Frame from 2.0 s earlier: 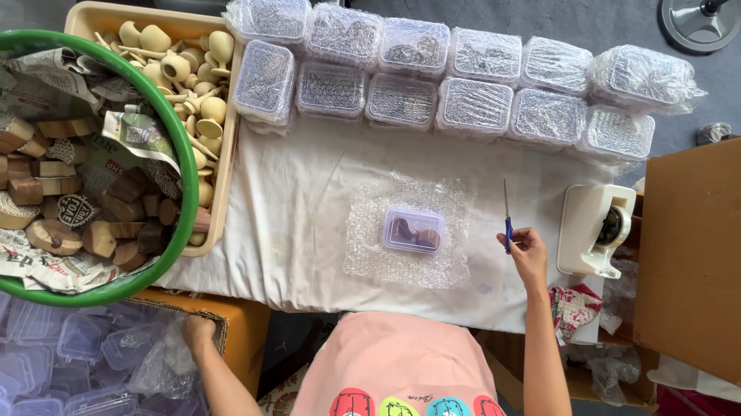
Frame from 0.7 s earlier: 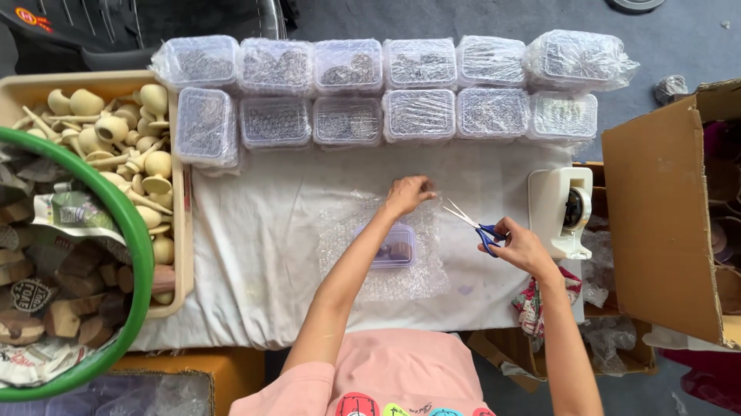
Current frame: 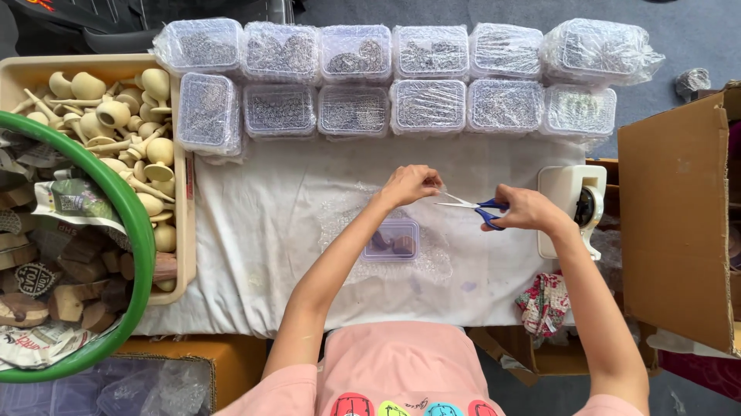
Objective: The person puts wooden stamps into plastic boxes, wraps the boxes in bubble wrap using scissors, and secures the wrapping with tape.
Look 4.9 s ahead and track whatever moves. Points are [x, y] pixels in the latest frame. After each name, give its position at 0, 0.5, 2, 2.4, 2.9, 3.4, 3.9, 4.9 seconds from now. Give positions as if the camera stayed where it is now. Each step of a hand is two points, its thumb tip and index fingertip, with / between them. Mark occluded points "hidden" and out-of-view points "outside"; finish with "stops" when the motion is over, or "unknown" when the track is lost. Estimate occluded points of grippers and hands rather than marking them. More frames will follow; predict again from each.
blue-handled scissors: [476, 207] [459, 203] [414, 211] [391, 206] [373, 208] [366, 211] [360, 211] [351, 207]
narrow bubble wrap strip: hidden hidden [430, 180] [425, 179] [418, 166] [418, 162] [415, 163] [383, 146]
left hand: [434, 190]/[437, 185] [443, 194]/[443, 190] [441, 175]/[440, 170] [436, 171]/[436, 166] [432, 155]/[433, 150] [433, 150]/[436, 145] [432, 150]/[434, 144] [414, 116]/[416, 111]
right hand: [485, 229]/[504, 206] [470, 219]/[487, 204] [423, 225]/[441, 207] [404, 221]/[421, 204] [385, 225]/[399, 202] [376, 226]/[389, 203] [370, 229]/[383, 205] [364, 219]/[377, 199]

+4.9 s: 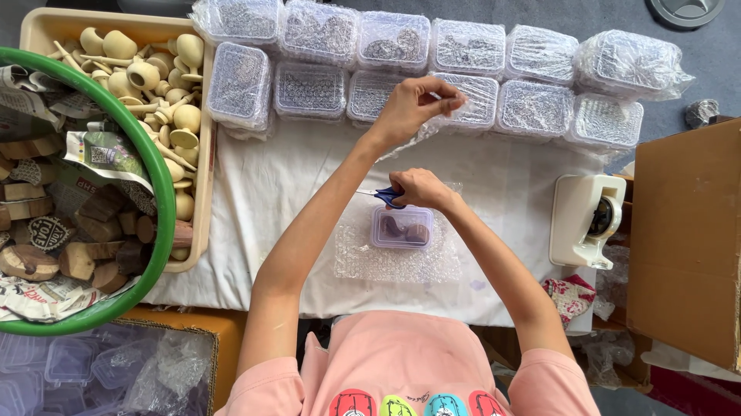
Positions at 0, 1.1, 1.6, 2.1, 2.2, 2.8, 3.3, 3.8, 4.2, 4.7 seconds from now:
blue-handled scissors: [379, 194] [512, 212] [512, 215] [511, 214] [510, 215] [510, 216] [517, 218] stops
bubble wrap sheet: [398, 233] [398, 233] [398, 233] [398, 233] [398, 233] [398, 233] [398, 233] [406, 222] [403, 215] [402, 214]
narrow bubble wrap strip: [419, 135] [184, 334] [194, 321] [192, 324] [194, 316] [189, 345] hidden hidden hidden hidden
left hand: [461, 107]/[462, 102] [149, 363]/[151, 365] [201, 344]/[193, 339] [164, 335]/[151, 340] [196, 309]/[178, 315] [191, 346]/[185, 344] [271, 283]/[258, 278] [391, 275]/[388, 245] [373, 239]/[370, 235] [407, 255]/[413, 243]
right hand: [387, 208]/[402, 189] [509, 240]/[535, 219] [506, 243]/[533, 223] [503, 241]/[532, 221] [503, 242]/[532, 222] [504, 243]/[533, 224] [439, 284]/[456, 240] [439, 252]/[439, 246] [435, 239]/[443, 238] [432, 238]/[444, 237]

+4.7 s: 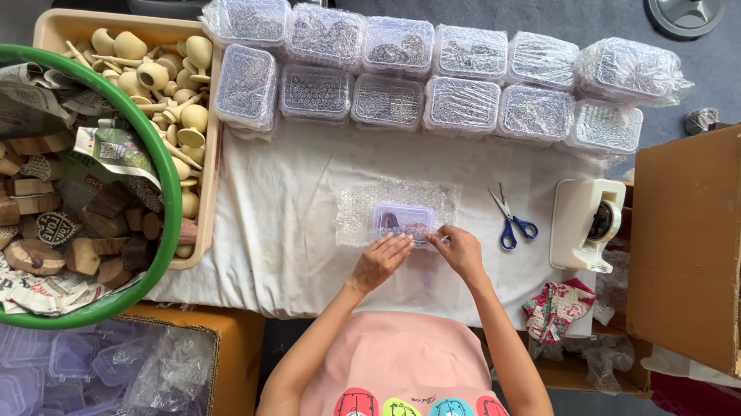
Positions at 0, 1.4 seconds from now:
left hand: [403, 255]/[408, 242] [401, 240]/[403, 231]
right hand: [427, 238]/[439, 237] [407, 230]/[402, 211]

